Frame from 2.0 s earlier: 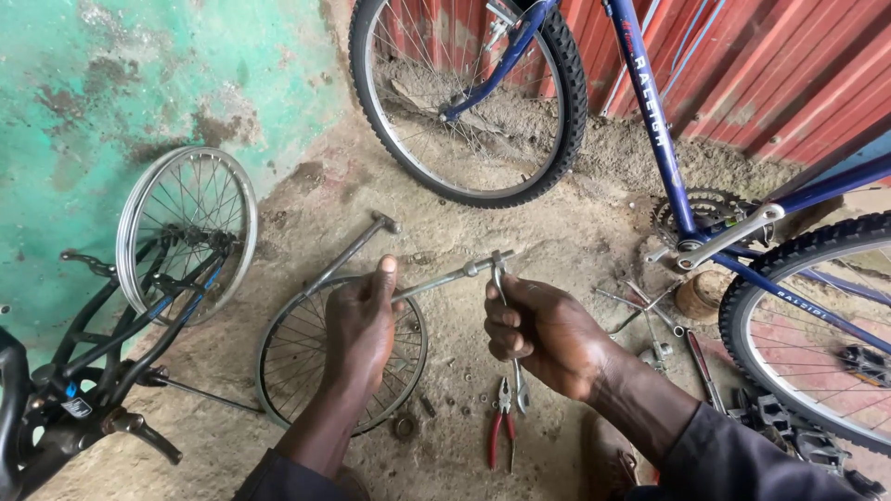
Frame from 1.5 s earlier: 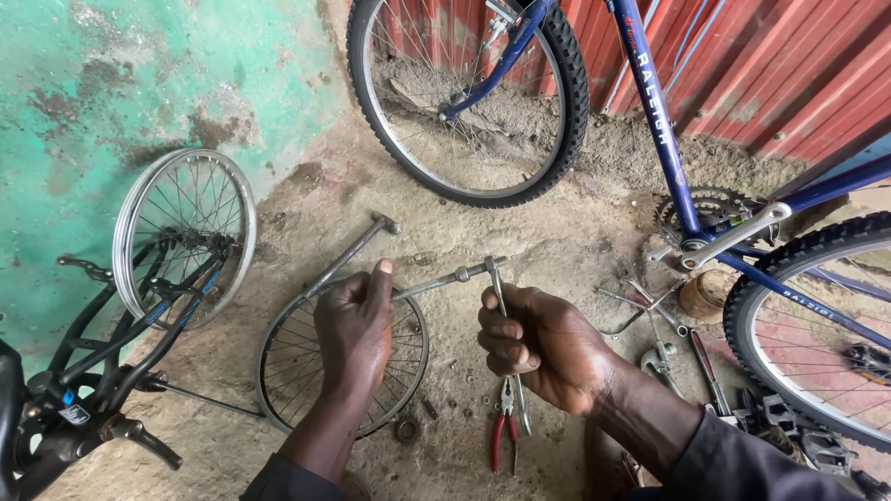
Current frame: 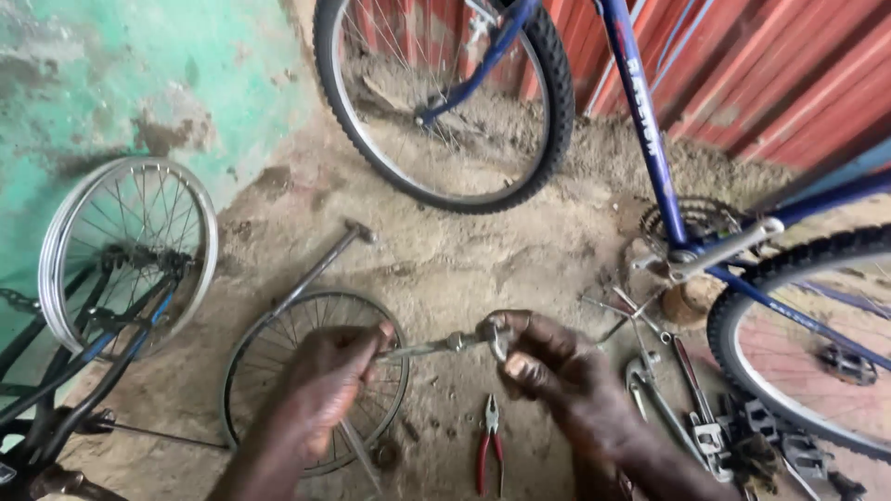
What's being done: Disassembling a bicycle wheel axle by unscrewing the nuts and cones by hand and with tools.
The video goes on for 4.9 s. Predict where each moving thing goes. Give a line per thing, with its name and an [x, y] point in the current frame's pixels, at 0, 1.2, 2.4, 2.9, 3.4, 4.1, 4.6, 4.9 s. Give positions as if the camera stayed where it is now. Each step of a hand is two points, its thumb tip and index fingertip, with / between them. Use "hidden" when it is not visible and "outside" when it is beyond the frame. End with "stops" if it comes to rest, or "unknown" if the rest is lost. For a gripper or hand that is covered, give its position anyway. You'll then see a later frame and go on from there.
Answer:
threaded steel axle: [425, 348] [420, 348] [432, 303] [432, 307] [423, 343] [405, 295] [407, 286] [409, 288]
double open-end wrench: [501, 344] hidden [544, 375] [529, 357] [525, 423] [525, 320] [480, 373] [484, 373]
slim steel spanner: [358, 449] [226, 404] hidden hidden hidden [333, 376] [358, 342] [366, 334]
axle nut: [486, 331] [469, 372] hidden hidden [490, 381] [463, 293] [469, 278] [471, 282]
left hand: [388, 328]/[385, 368] [384, 307]/[355, 335] [378, 256]/[361, 296] [379, 267]/[362, 302] [379, 272]/[370, 297] [356, 275]/[350, 301] [360, 268]/[351, 299] [360, 266]/[349, 300]
right hand: [510, 371]/[496, 323] [517, 357]/[526, 358] [501, 314]/[479, 367] [487, 331]/[493, 341] [477, 342]/[487, 415] [485, 353]/[514, 294] [487, 302]/[471, 322] [491, 297]/[474, 314]

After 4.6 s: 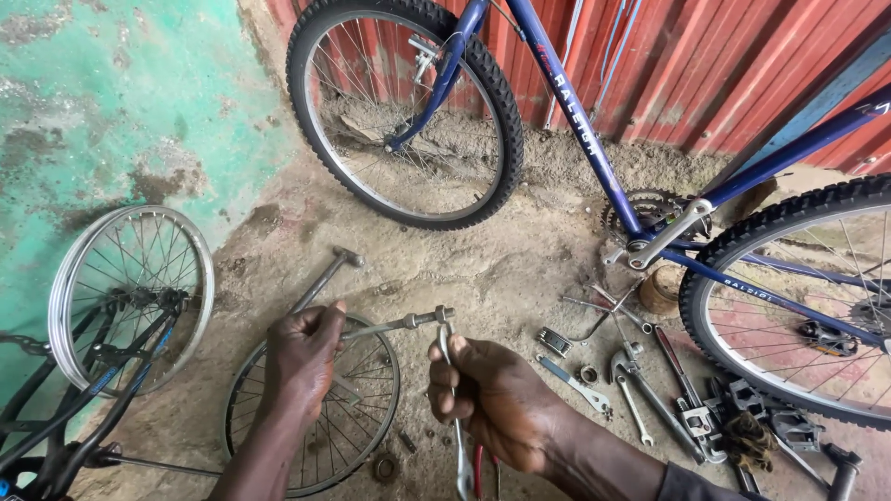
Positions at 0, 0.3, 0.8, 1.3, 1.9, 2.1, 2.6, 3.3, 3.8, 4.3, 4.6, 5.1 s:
threaded steel axle: [387, 327] [388, 329] [387, 339] [422, 351] [406, 388] [408, 350] [389, 336] [391, 326] [399, 332] [396, 332] [391, 428] [418, 334]
double open-end wrench: [454, 404] [455, 403] [464, 388] [504, 369] [538, 352] [518, 346] [461, 329] [464, 401] [463, 403] [464, 404] [446, 468] [472, 332]
slim steel spanner: [344, 385] [351, 377] [354, 404] [276, 436] [237, 451] [265, 449] [323, 431] [355, 384] [371, 379] [368, 385] [368, 406] [368, 444]
axle nut: [441, 315] [443, 318] [458, 333] [471, 345] [458, 397] [458, 346] [448, 327] [446, 312] [453, 319] [451, 321] [441, 469] [467, 318]
left hand: [342, 314]/[334, 345] [341, 312]/[331, 346] [365, 324]/[358, 342] [384, 331]/[372, 365] [371, 352]/[343, 386] [360, 329]/[357, 367] [346, 322]/[338, 348] [343, 309]/[331, 352] [356, 318]/[346, 353] [358, 315]/[338, 350] [384, 382]/[369, 394] [378, 332]/[374, 362]
right hand: [456, 336]/[442, 356] [457, 330]/[441, 347] [447, 349]/[431, 383] [472, 351]/[489, 376] [474, 382]/[480, 391] [457, 351]/[478, 387] [466, 348]/[473, 362] [460, 337]/[437, 355] [459, 344]/[445, 349] [462, 340]/[445, 354] [487, 441]/[439, 476] [449, 345]/[471, 320]

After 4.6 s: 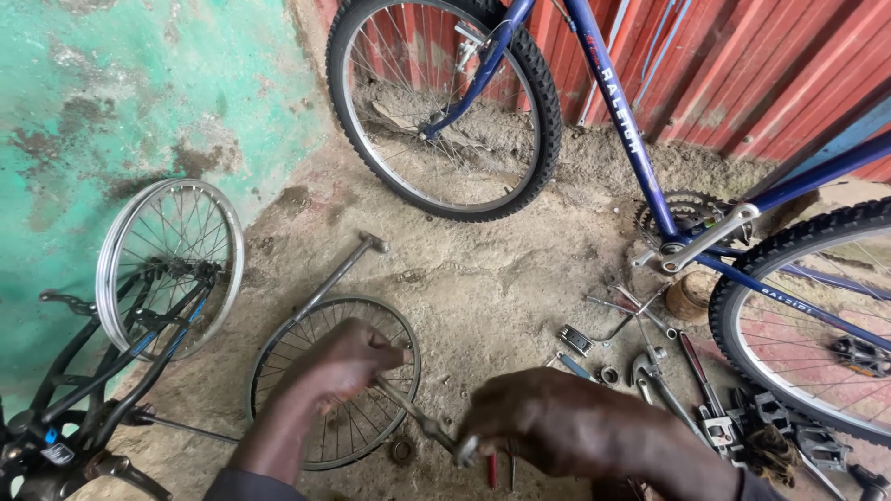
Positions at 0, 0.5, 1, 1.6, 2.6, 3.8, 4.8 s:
threaded steel axle: [411, 408] [443, 317] [422, 347] [426, 347] [423, 340] [412, 357] [413, 339]
double open-end wrench: [469, 448] [502, 316] [514, 329] [534, 382] [522, 367] [524, 413] [529, 344]
slim steel spanner: [391, 384] [390, 421] hidden hidden hidden hidden hidden
axle nut: [461, 449] [496, 303] [490, 355] hidden hidden hidden hidden
left hand: [405, 362]/[390, 374] [404, 312]/[398, 342] [365, 304]/[352, 354] [360, 292]/[352, 339] [352, 286]/[344, 346] [345, 297]/[325, 352] [347, 292]/[342, 353]
right hand: [510, 425]/[462, 455] [479, 327]/[500, 305] [514, 314]/[504, 318] [481, 353]/[482, 383] [474, 350]/[479, 359] [479, 359]/[482, 398] [474, 356]/[482, 354]

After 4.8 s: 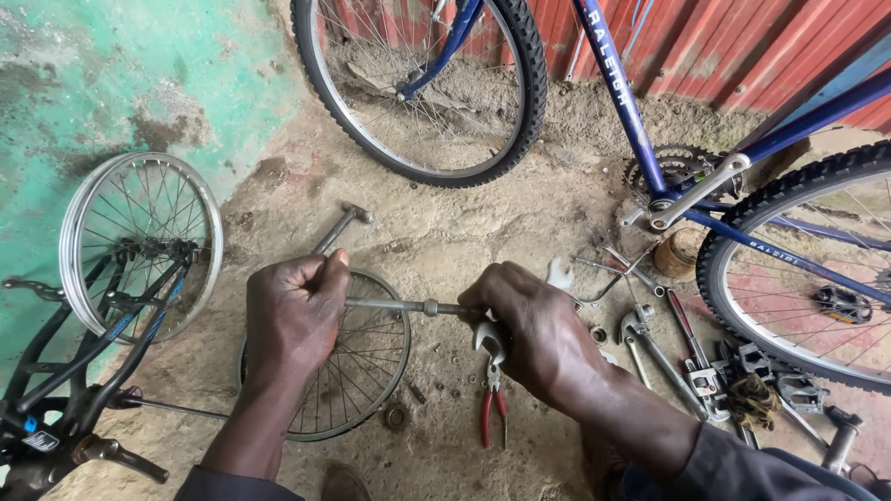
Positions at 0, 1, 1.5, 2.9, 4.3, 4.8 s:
double open-end wrench: [523, 306] [520, 384] [535, 366] [515, 318] [544, 370] [544, 373]
right hand: [467, 320]/[476, 318] [482, 295]/[475, 352] [487, 284]/[471, 348] [462, 328]/[474, 314] [495, 270]/[478, 322] [486, 298]/[482, 336]

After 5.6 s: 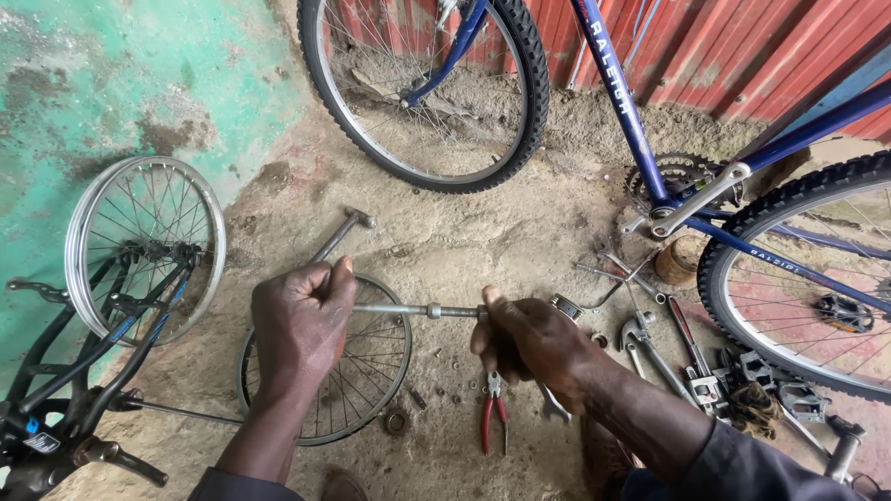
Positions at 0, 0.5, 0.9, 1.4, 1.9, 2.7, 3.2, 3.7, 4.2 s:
threaded steel axle: [406, 309] [408, 315] [405, 314] [425, 308] [431, 306] [429, 302] [429, 304] [429, 311] [436, 310]
double open-end wrench: [544, 384] [530, 379] [525, 378] [492, 382] [480, 378] [503, 350] [534, 338] [522, 350] [504, 365]
left hand: [344, 267]/[339, 313] [347, 268]/[342, 311] [340, 272]/[343, 303] [370, 272]/[366, 313] [376, 272]/[373, 319] [368, 267]/[362, 315] [367, 270]/[372, 304] [373, 275]/[371, 317] [380, 282]/[379, 321]
right hand: [491, 297]/[482, 353] [482, 312]/[477, 341] [478, 312]/[474, 338] [474, 303]/[452, 332] [469, 308]/[463, 320] [469, 316]/[473, 302] [531, 271]/[532, 279] [481, 327]/[473, 304] [467, 327]/[466, 319]

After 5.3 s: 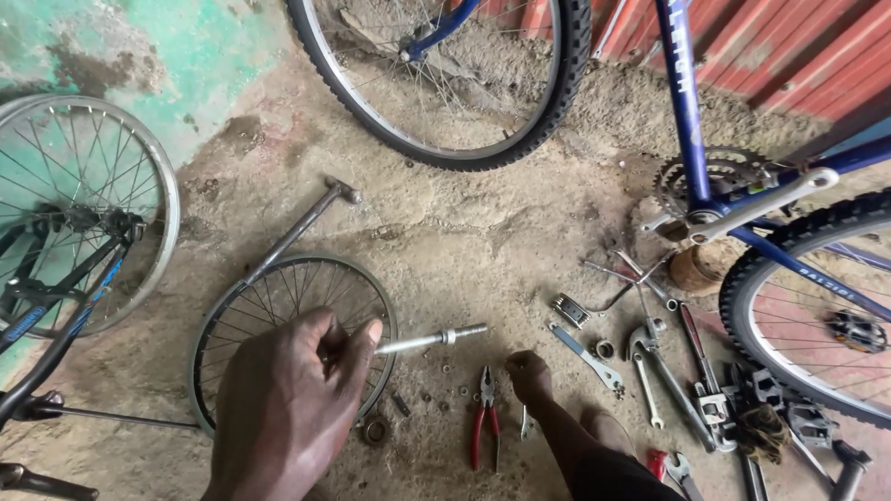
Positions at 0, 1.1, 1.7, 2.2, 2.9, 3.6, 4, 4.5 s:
threaded steel axle: [422, 341] [419, 357] [403, 352] [405, 349] [416, 361] [407, 345] [423, 355] [411, 367]
double open-end wrench: [525, 411] [530, 389] stops
small metal washer: hidden hidden [489, 311] [485, 322] [455, 350] [452, 334] [468, 345] [453, 361]
left hand: [365, 333]/[339, 375] [368, 354]/[337, 404] [336, 352]/[315, 400] [341, 353]/[318, 401] [354, 356]/[327, 408] [326, 327]/[320, 396] [341, 339]/[332, 402] [319, 350]/[313, 411]
right hand: [508, 368]/[509, 365] [465, 378]/[462, 380] [490, 323]/[492, 312] [486, 338]/[488, 323] [458, 360]/[452, 342] [541, 352]/[538, 350] [528, 335]/[522, 351] [514, 305]/[523, 325]

